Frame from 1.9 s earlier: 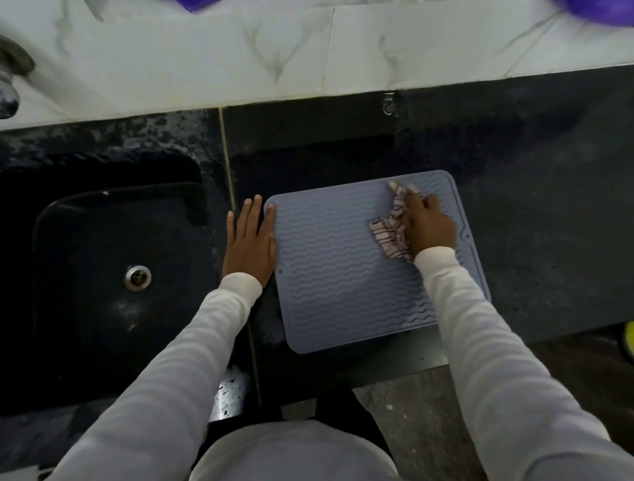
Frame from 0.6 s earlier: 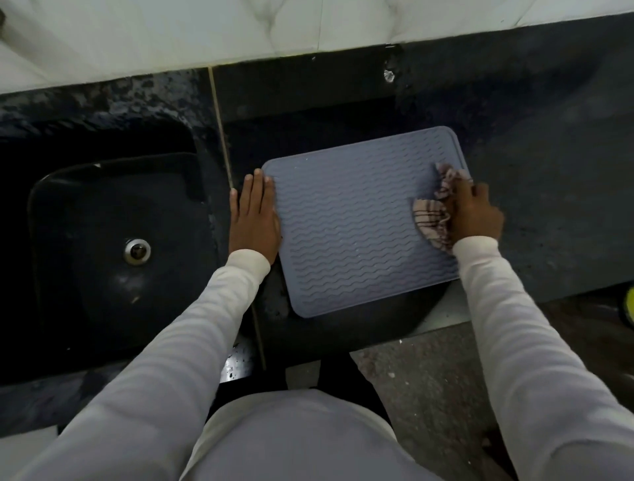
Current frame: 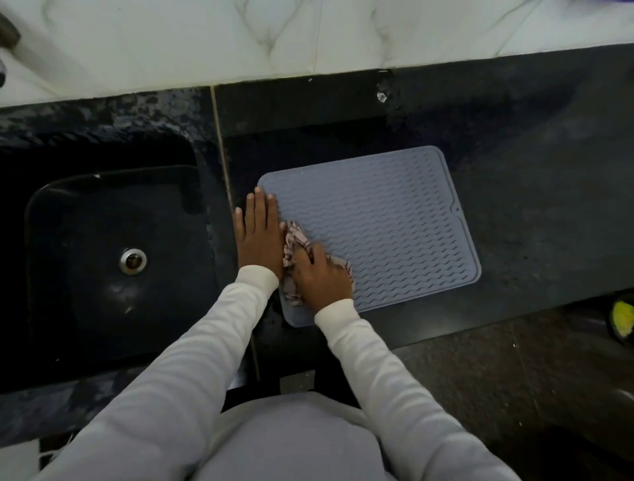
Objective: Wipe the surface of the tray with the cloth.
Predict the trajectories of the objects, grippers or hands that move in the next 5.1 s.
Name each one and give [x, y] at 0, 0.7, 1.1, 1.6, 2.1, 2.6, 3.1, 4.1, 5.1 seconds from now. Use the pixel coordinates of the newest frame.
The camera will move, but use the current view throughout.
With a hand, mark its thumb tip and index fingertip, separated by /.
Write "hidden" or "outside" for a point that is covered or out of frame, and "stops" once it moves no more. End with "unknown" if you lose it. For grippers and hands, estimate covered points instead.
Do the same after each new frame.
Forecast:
checkered cloth: [305, 260] [458, 228] [281, 285] [412, 251] [463, 241] [297, 182] [292, 191] [295, 196] [327, 261]
left hand: [278, 224]/[265, 197] [274, 221]/[263, 193] [270, 218]/[263, 193] [270, 219]/[263, 192] [270, 216]/[262, 189] [263, 207]/[256, 172] [262, 207]/[252, 177] [257, 207]/[252, 174] [253, 207]/[252, 175]
right hand: [306, 267]/[303, 248] [467, 222]/[484, 204] [290, 283]/[293, 266] [429, 251]/[435, 232] [477, 224]/[490, 223] [280, 182]/[279, 165] [268, 195]/[261, 178] [268, 198]/[263, 176] [292, 267]/[284, 244]

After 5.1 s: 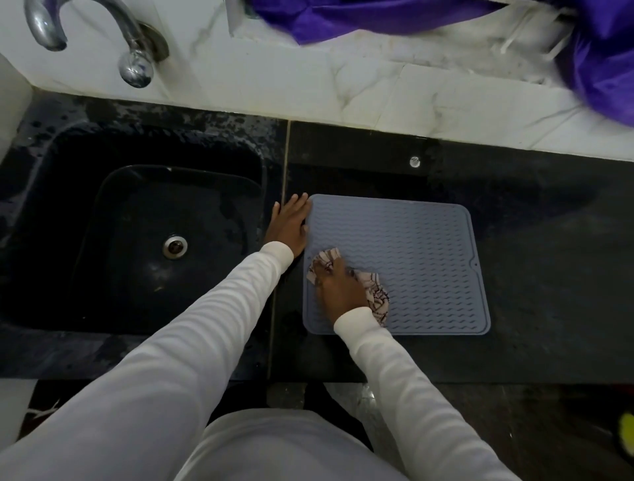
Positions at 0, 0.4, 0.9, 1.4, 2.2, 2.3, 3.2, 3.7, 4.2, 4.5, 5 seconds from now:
checkered cloth: [355, 284] [354, 309] [367, 334] [419, 339] [500, 328] [498, 326] [470, 264] [472, 277] [475, 295] [475, 305] [477, 328]
left hand: [300, 222]/[306, 196] [301, 224]/[307, 197] [300, 225]/[307, 198] [300, 225]/[308, 199] [300, 224]/[307, 199] [302, 223]/[306, 198] [333, 220]/[331, 198] [340, 224]/[333, 200] stops
right hand: [322, 281]/[319, 259] [318, 327]/[314, 295] [336, 353]/[323, 335] [392, 338]/[384, 327] [499, 333]/[491, 323] [496, 330]/[490, 323] [466, 216]/[460, 206] [471, 228]/[469, 218] [470, 257]/[471, 247] [473, 273]/[473, 261] [481, 300]/[481, 287]

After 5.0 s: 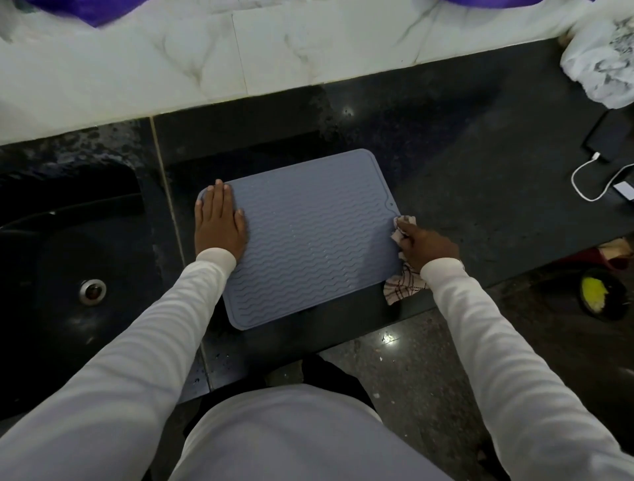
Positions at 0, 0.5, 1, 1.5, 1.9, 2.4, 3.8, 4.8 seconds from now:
checkered cloth: [404, 263] [410, 297] [384, 308] [325, 326] [292, 231] [332, 230] [349, 231] [349, 230]
left hand: [238, 210]/[223, 188] [239, 211]/[224, 188] [237, 211]/[222, 189] [236, 211]/[223, 188] [223, 218]/[213, 193] [226, 221]/[212, 195] stops
right hand: [398, 235]/[398, 222] [406, 275]/[412, 256] [368, 297]/[390, 279] [296, 278]/[318, 287] [229, 217]/[225, 188] [329, 180]/[322, 160] [331, 214]/[327, 200] [309, 171]/[308, 169]

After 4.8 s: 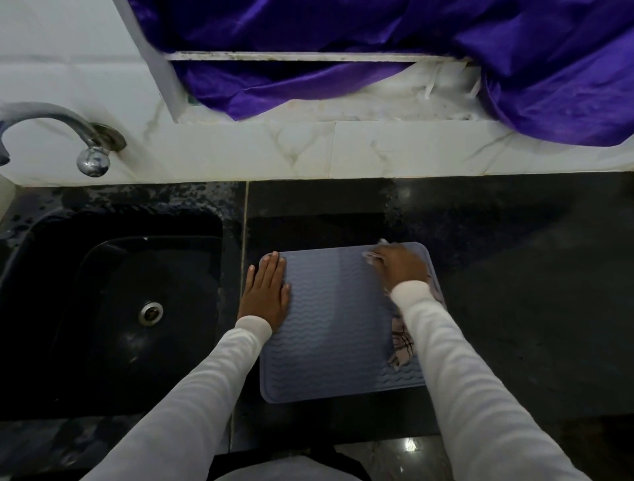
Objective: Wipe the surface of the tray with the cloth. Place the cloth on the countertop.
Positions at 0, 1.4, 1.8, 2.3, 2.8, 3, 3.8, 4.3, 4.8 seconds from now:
checkered cloth: [400, 317] [417, 328] [416, 324] [416, 315] [422, 306] [424, 306] [406, 313] [365, 318] [369, 343]
left hand: [286, 283]/[279, 257] [285, 283]/[278, 257] [286, 282]/[278, 257] [285, 283]/[278, 258] [286, 282]/[277, 257] [285, 282]/[277, 257] [363, 339]/[365, 291] [363, 333]/[360, 305] [372, 369]/[387, 310]
right hand: [372, 253]/[370, 250] [427, 310]/[423, 301] [415, 331]/[434, 296] [420, 293]/[416, 277] [425, 274]/[420, 253] [430, 276]/[422, 257] [407, 293]/[410, 273] [366, 322]/[367, 297] [371, 367]/[371, 317]

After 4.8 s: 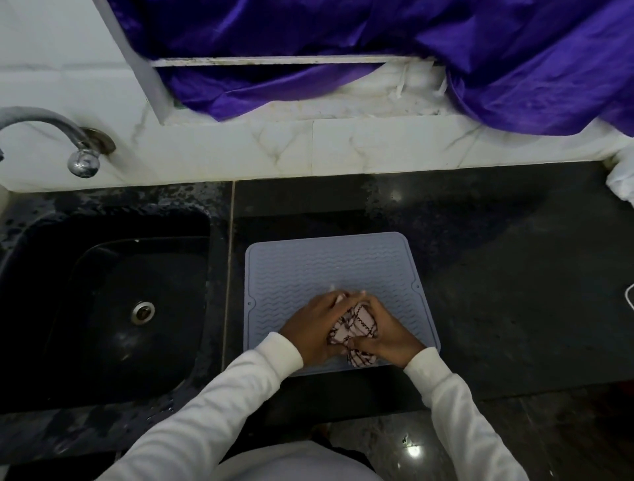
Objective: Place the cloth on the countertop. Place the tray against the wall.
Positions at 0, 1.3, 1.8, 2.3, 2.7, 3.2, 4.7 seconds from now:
gray-blue ribbed silicone tray: [335, 300] [335, 300] [334, 299] [336, 300] [334, 298] [318, 238] [315, 234]
checkered cloth: [354, 330] [321, 402] stops
left hand: [351, 346]/[362, 290] [317, 413]/[312, 368] [273, 299]/[254, 284] [265, 283]/[256, 270] [261, 284]/[258, 254] [241, 220]/[229, 196] [246, 214]/[240, 190]
right hand: [349, 344]/[350, 298] [331, 412]/[327, 376] [401, 290]/[410, 268] [410, 275]/[414, 274] [409, 264]/[393, 249] [391, 211]/[381, 191] [377, 204]/[370, 187]

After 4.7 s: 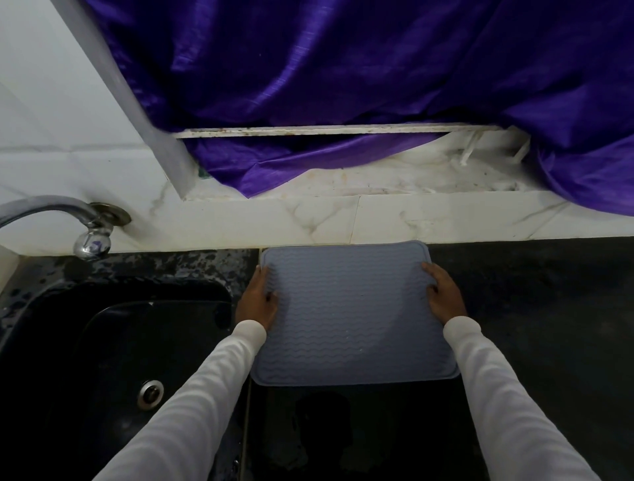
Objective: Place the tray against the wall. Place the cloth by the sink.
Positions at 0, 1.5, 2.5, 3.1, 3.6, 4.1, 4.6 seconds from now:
gray-blue ribbed silicone tray: [352, 312] [351, 292] [358, 265] [358, 265] [358, 265] [358, 265] hidden
checkered cloth: outside outside outside [288, 447] [67, 449] outside outside
left hand: [273, 293]/[267, 264] [265, 377]/[258, 350] outside outside outside outside outside
right hand: [431, 288]/[422, 266] [448, 362]/[444, 341] outside outside outside outside outside

